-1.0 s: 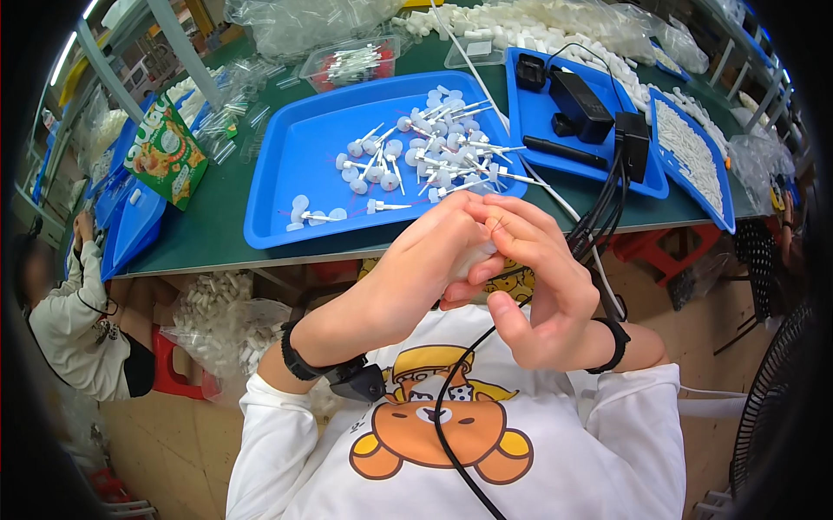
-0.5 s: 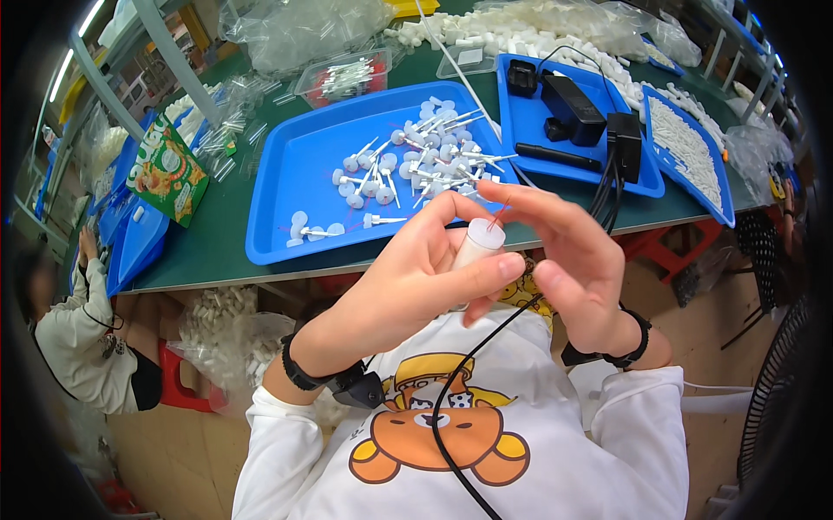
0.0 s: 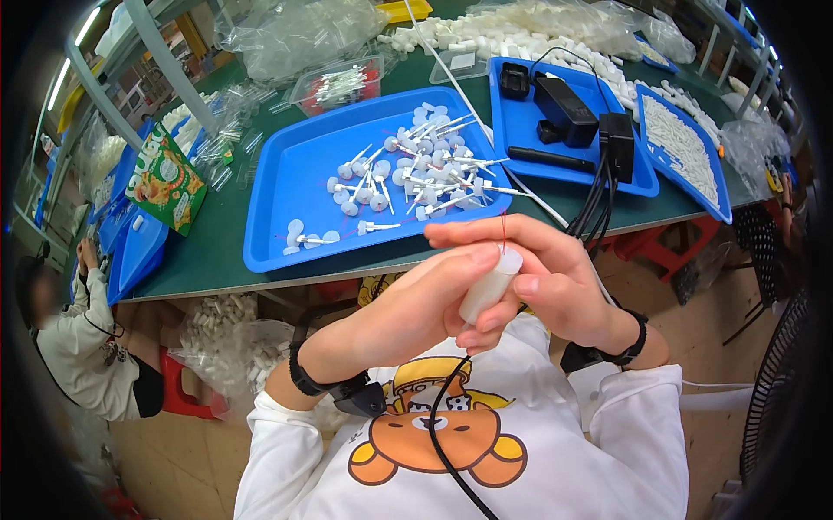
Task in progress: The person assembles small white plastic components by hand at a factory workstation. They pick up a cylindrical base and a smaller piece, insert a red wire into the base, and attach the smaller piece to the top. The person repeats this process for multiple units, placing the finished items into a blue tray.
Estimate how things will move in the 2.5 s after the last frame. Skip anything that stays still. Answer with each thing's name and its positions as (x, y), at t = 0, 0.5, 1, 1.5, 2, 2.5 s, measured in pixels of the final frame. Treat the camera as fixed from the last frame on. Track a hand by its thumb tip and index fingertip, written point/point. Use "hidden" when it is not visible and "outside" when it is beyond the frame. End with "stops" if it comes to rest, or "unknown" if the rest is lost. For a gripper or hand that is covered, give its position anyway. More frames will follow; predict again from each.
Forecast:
left hand: (488, 237)/(534, 291) (503, 263)/(548, 296) (509, 268)/(547, 296) (496, 232)/(555, 252) (499, 242)/(548, 262) (480, 219)/(542, 247)
right hand: (523, 277)/(460, 232) (527, 286)/(449, 252) (525, 281)/(461, 257) (505, 244)/(420, 258) (504, 247)/(418, 263) (504, 242)/(426, 269)

